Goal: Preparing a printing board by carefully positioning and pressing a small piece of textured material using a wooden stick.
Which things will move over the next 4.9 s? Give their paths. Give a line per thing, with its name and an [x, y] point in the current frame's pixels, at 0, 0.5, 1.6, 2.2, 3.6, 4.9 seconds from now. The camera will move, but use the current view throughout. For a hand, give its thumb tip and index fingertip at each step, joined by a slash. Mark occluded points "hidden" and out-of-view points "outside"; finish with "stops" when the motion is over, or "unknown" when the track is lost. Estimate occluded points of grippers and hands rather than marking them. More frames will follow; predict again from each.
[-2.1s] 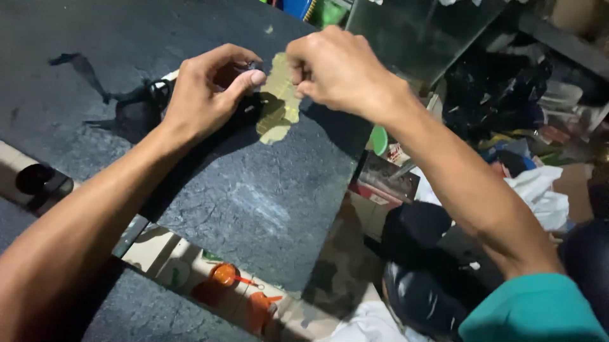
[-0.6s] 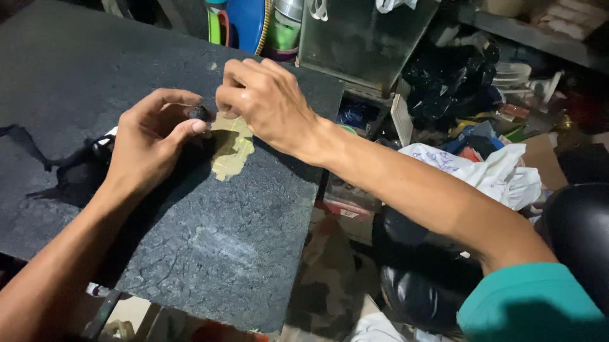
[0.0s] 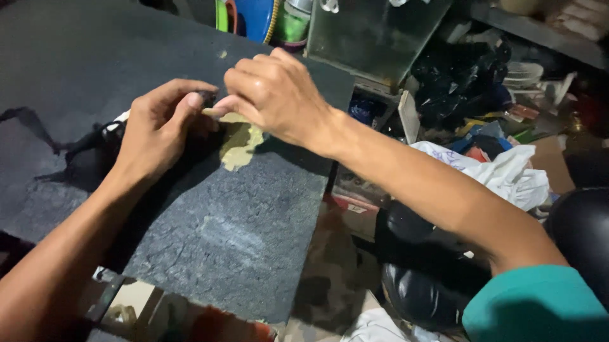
small black piece: [207, 98] [220, 110] hidden hidden hidden hidden
left hand: [200, 93]/[217, 91] [224, 120]/[223, 99] [155, 66]/[183, 89] [179, 79]/[181, 85] [180, 78]/[183, 88] [183, 77]/[187, 89]
right hand: [213, 103]/[246, 99] [228, 119]/[239, 101] [271, 79]/[263, 71] [257, 76]/[262, 79] [259, 67]/[270, 74] [258, 77]/[255, 68]

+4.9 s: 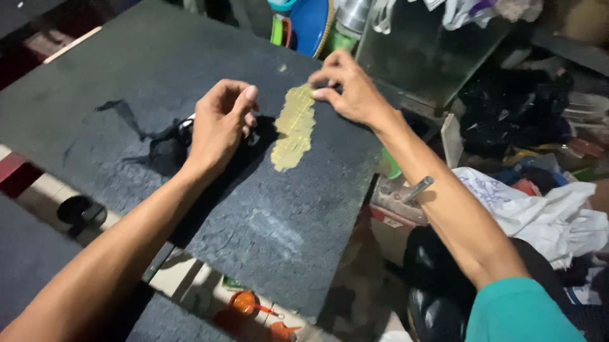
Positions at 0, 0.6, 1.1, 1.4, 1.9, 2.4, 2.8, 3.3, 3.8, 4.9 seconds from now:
small black piece: hidden hidden [256, 98] [254, 95] [263, 102] [273, 110] [277, 118] [283, 126] [257, 100] [253, 95]
left hand: [254, 87]/[255, 97] [256, 88]/[256, 97] [264, 103]/[261, 93] [262, 103]/[261, 83] [258, 92]/[262, 88] [281, 123]/[275, 103] [287, 129]/[290, 112] [294, 136]/[292, 126] [248, 90]/[268, 94] [244, 94]/[253, 86]
right hand: [313, 91]/[311, 83] [317, 82]/[327, 88] [316, 78]/[329, 80] [312, 54]/[314, 51] [298, 101]/[288, 116] [285, 132]/[299, 120] [280, 133]/[295, 121] [278, 130]/[305, 126] [301, 101]/[305, 97] [329, 84]/[319, 79]

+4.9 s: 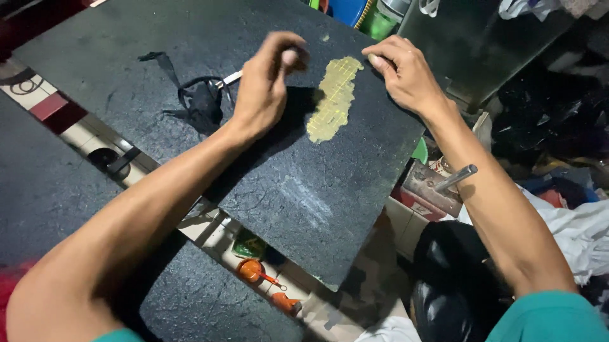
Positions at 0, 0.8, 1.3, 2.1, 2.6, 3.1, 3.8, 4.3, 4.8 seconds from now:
left hand: [293, 54]/[303, 47] [298, 47]/[293, 77] [300, 46]/[295, 77] [304, 49]/[300, 77] [302, 49]/[298, 77] [302, 49]/[298, 77] [302, 51]/[298, 76] [297, 73]/[308, 58] [309, 60]/[300, 57]
right hand: [375, 58]/[364, 51] [353, 65]/[359, 69] [367, 50]/[362, 52] [358, 56]/[365, 68] [352, 66]/[360, 67] [356, 58]/[353, 54] [361, 56]/[368, 68] [387, 22]/[385, 31] [320, 28]/[309, 28]

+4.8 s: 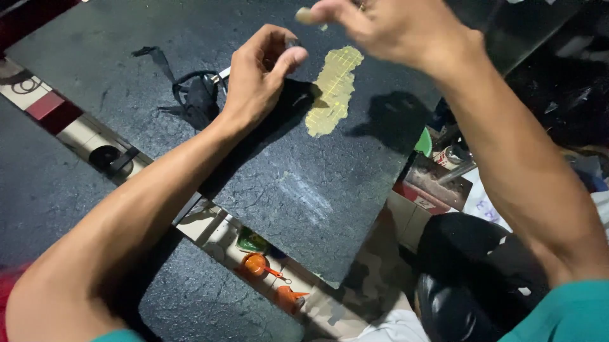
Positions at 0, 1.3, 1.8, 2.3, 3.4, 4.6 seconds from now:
small black piece: [294, 45] [307, 62] [310, 66] [298, 52] stops
left hand: [305, 51]/[295, 48] [305, 63]/[319, 45] [307, 62]/[315, 45] [293, 48]/[309, 41] [292, 49]/[310, 43] [296, 57]/[306, 35]
right hand: [315, 17]/[305, 17] [316, 57]/[305, 53] [321, 82]/[293, 54] [384, 11]/[388, 7] [365, 69]/[354, 63] [365, 63]/[355, 63]

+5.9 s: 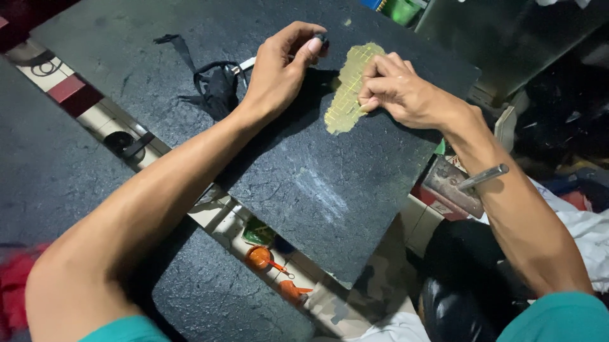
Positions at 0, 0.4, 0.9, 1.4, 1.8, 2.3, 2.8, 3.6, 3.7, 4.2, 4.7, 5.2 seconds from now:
right hand: [373, 97]/[373, 112] [380, 113]/[366, 108] [379, 113]/[377, 117] [367, 104]/[368, 110] [374, 105]/[369, 116] [366, 118]/[357, 115] [365, 108]/[367, 121] [366, 112]/[366, 119] [367, 108]/[367, 120] [363, 120]/[367, 120] stops

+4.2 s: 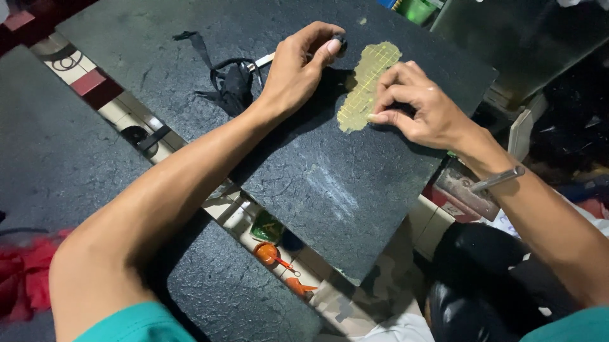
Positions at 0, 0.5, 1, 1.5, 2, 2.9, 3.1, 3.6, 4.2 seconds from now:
right hand: [376, 119]/[379, 119] [375, 115]/[376, 122] [377, 115]/[376, 118] [370, 122]/[373, 123] [377, 113]/[366, 95] [376, 114]/[374, 122] [373, 132]/[364, 119] [380, 110]/[377, 125] [377, 119]/[367, 102]

